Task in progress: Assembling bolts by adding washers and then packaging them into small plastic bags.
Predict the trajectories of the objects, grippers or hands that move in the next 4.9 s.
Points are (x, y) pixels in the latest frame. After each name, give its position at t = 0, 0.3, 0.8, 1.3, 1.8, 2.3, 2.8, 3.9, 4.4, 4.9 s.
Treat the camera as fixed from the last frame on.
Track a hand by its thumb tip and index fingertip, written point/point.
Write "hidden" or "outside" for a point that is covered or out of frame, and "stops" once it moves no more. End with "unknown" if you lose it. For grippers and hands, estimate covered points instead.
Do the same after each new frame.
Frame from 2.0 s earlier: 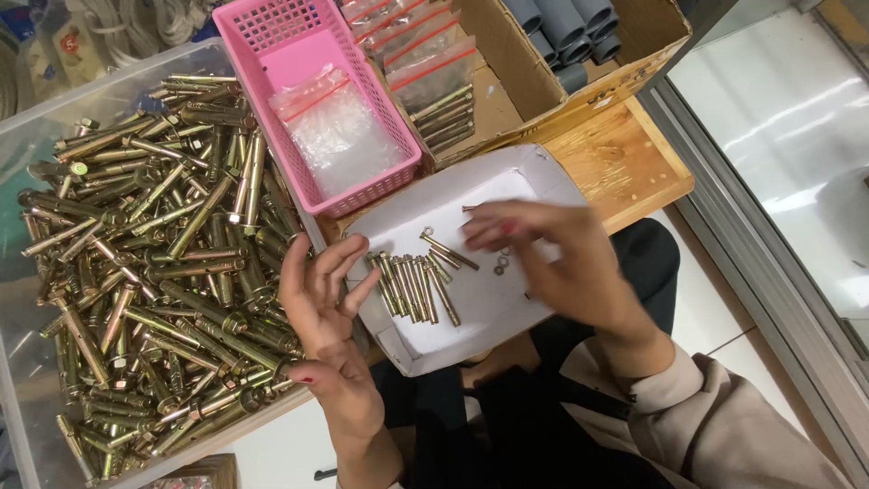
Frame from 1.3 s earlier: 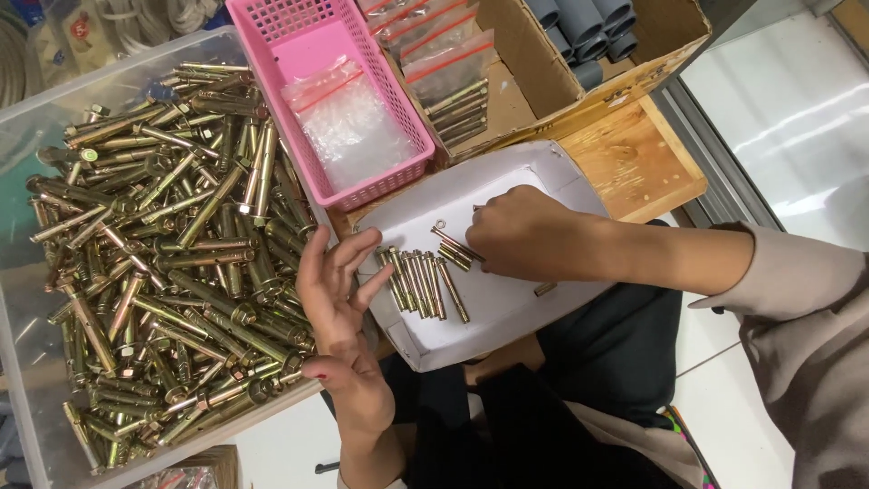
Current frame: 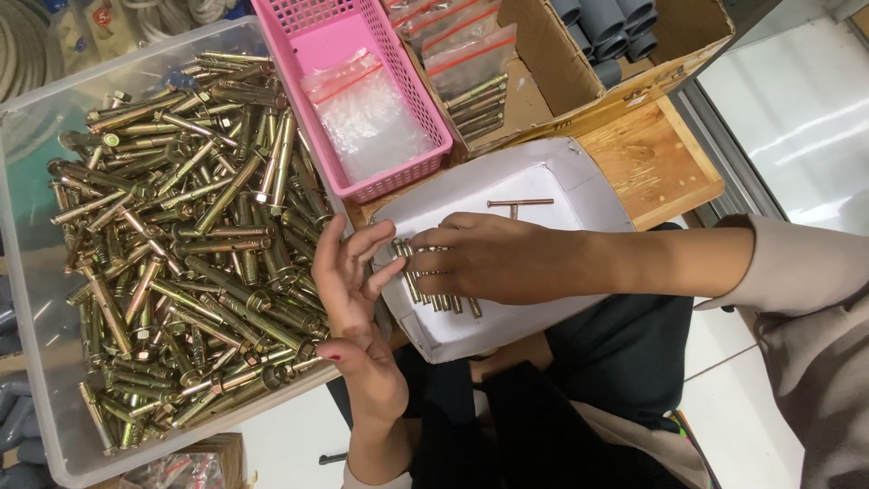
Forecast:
gold anchor bolt: hidden hidden (471, 237) (476, 266) (461, 263) (413, 241) (418, 237) (461, 252) (472, 264) (473, 266)
long gold bolt sleeve: (473, 249) (473, 249) (473, 249) (473, 249) (473, 249) (473, 249) (473, 249) (495, 210) (511, 221) (513, 223)
left hand: (322, 345)/(342, 216) (327, 337)/(344, 215) (381, 307)/(387, 220) (468, 297)/(457, 248) (435, 288)/(444, 261) (419, 277)/(425, 269) (422, 278)/(428, 269) (447, 295)/(452, 283) stops
right hand: (457, 285)/(428, 282) (459, 246)/(447, 238) (505, 246)/(514, 241) (521, 246)/(521, 241) (527, 244)/(505, 213) (534, 270)/(520, 259) (529, 268)/(509, 248) (502, 245)/(506, 186) (514, 252)/(533, 197) (517, 251)/(544, 204)

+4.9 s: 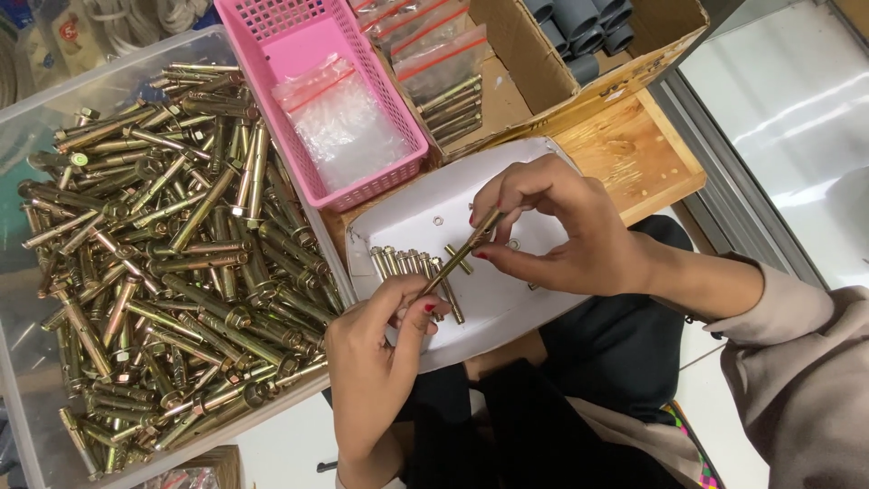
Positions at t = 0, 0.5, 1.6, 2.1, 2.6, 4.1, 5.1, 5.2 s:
gold anchor bolt: (445, 272) (439, 276) hidden (462, 302) (460, 300) (466, 298) stops
long gold bolt sleeve: (483, 227) (483, 226) hidden (467, 295) stops
short metal spacer tube: (534, 285) (534, 285) (534, 285) (534, 285) (534, 285) (479, 284) (478, 283) (480, 290)
small metal washer: (513, 244) (513, 244) (513, 244) (513, 244) (513, 244) (513, 244) (493, 264) (484, 273)
left hand: (428, 303)/(431, 286) (425, 303)/(431, 296) (479, 341)/(463, 276) (457, 322)/(457, 309) (458, 321)/(453, 307) (448, 318)/(456, 296) stops
right hand: (489, 256)/(511, 208) (488, 263)/(512, 204) (500, 320)/(471, 315) (507, 267)/(501, 241) (551, 275)/(543, 257) (536, 254)/(511, 249) (506, 264)/(505, 265) (499, 275)/(500, 279)

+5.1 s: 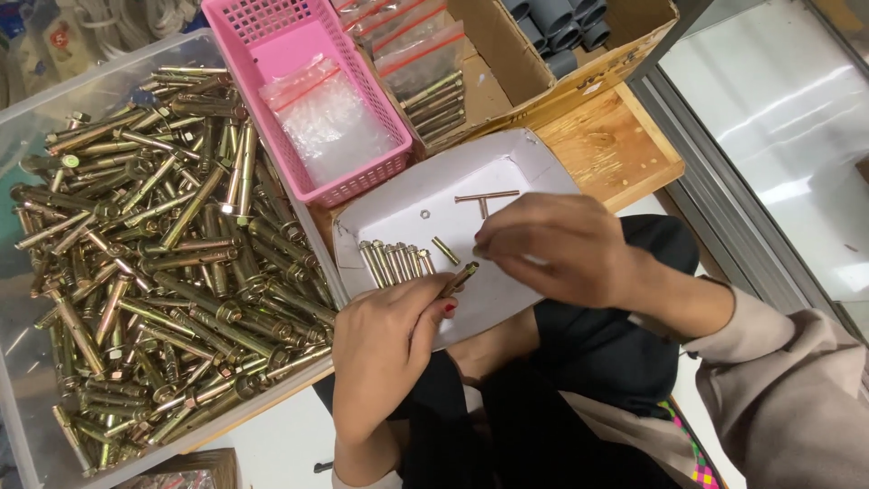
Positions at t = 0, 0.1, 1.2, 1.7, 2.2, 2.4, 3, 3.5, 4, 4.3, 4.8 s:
small metal washer: (479, 250) (471, 259) (475, 278) (434, 260) (440, 259) (458, 263) (477, 270) (485, 277) stops
small hex nut: (490, 258) (490, 258) (490, 258) (490, 258) (469, 240) (474, 251) (481, 268) (489, 276) (488, 269) (489, 274) (490, 278)
right hand: (491, 249)/(490, 249) (485, 260)/(485, 263) (508, 256)/(499, 246) (511, 276)/(491, 248) (481, 252)/(471, 235) (484, 269)/(471, 253) (481, 287)/(495, 266) (503, 282)/(509, 273) (495, 297)/(485, 256) (501, 284)/(492, 266) (495, 291)/(494, 273)

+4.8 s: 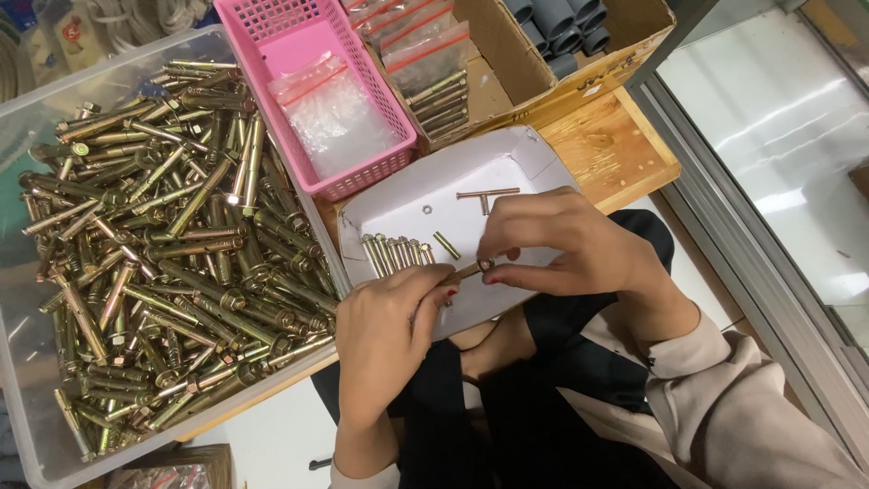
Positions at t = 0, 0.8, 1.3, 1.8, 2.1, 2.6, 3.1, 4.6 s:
gold anchor bolt: (487, 193) (487, 193) (487, 193) (487, 193) (487, 193) (484, 197) (482, 201) (447, 252)
short metal spacer tube: (475, 269) (476, 269) (473, 270) (474, 270) (464, 259) stops
small metal washer: (483, 266) (484, 266) (480, 265) (483, 267) (474, 257) (458, 242) stops
small hex nut: (487, 265) (488, 265) (484, 263) (488, 265) (476, 255) (457, 239) stops
left hand: (441, 287)/(447, 277) (441, 289)/(447, 279) (441, 290)/(446, 280) (438, 292)/(445, 284) (442, 294)/(433, 245) (334, 347)/(380, 220) (348, 344)/(389, 225) (420, 283)/(423, 260)
right hand: (492, 280)/(491, 263) (498, 276)/(491, 263) (486, 274)/(493, 260) (483, 293)/(470, 261) (480, 262)/(463, 244) (457, 242)/(437, 191) (512, 224)/(493, 205) (474, 248)/(452, 221)

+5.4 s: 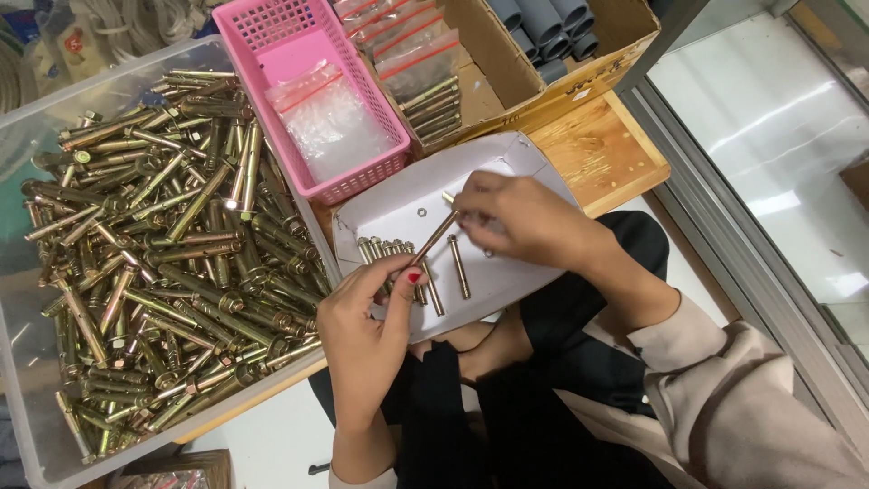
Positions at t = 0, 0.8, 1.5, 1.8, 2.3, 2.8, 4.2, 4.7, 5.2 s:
gold anchor bolt: (433, 239) (449, 249) (442, 256) (440, 256) (435, 267) stops
long gold bolt sleeve: (454, 202) (481, 203) (456, 241) (444, 250) (439, 263) (441, 263) (428, 265) stops
short metal spacer tube: (477, 205) (477, 205) (477, 205) (477, 205) hidden hidden (437, 253) stops
small metal washer: (489, 251) (489, 251) (489, 251) (489, 251) (489, 251) (489, 251) (489, 251) (475, 252) (460, 252)
left hand: (413, 279)/(411, 258) (423, 278)/(428, 264) (426, 280)/(426, 267) (432, 288)/(420, 257) (433, 288)/(433, 268) stops
right hand: (471, 226)/(463, 218) (479, 226)/(478, 180) (457, 260)/(452, 234) (446, 286)/(417, 193) (458, 259)/(422, 209) (481, 222)/(481, 219) (488, 235)/(473, 200) (486, 241)/(493, 239) (461, 232)/(467, 230)

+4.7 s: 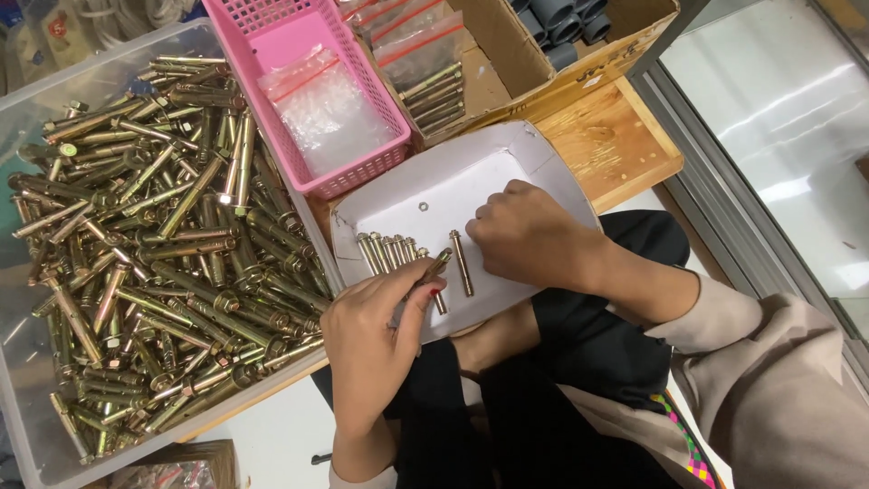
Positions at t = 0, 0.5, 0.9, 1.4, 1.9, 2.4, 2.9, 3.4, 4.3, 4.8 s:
short metal spacer tube: (443, 257) (443, 258) (442, 263) (434, 264) (431, 266) (437, 268) (442, 270) (447, 273) stops
small metal washer: (478, 250) (462, 253) (447, 255) (440, 256) (437, 257) (443, 260) (449, 263) (454, 266) (463, 271) (463, 269)
small hex nut: (422, 206) (422, 206) (422, 206) (422, 206) (428, 227) (438, 239) (448, 252) (458, 266) (463, 273) (464, 272)
left hand: (435, 287)/(430, 266) (436, 290)/(432, 270) (435, 295)/(433, 276) (431, 290)/(426, 269) (430, 292)/(426, 271) (432, 293)/(429, 270) (428, 294)/(429, 272) (429, 298)/(431, 279) stops
right hand: (491, 240)/(497, 237) (464, 234)/(470, 233) (459, 260)/(460, 254) (450, 212)/(427, 194) (449, 227)/(432, 222) (480, 252)/(447, 258) (479, 260)/(455, 258) (485, 275)/(438, 227) (481, 274)/(482, 260) (485, 269)/(465, 256)

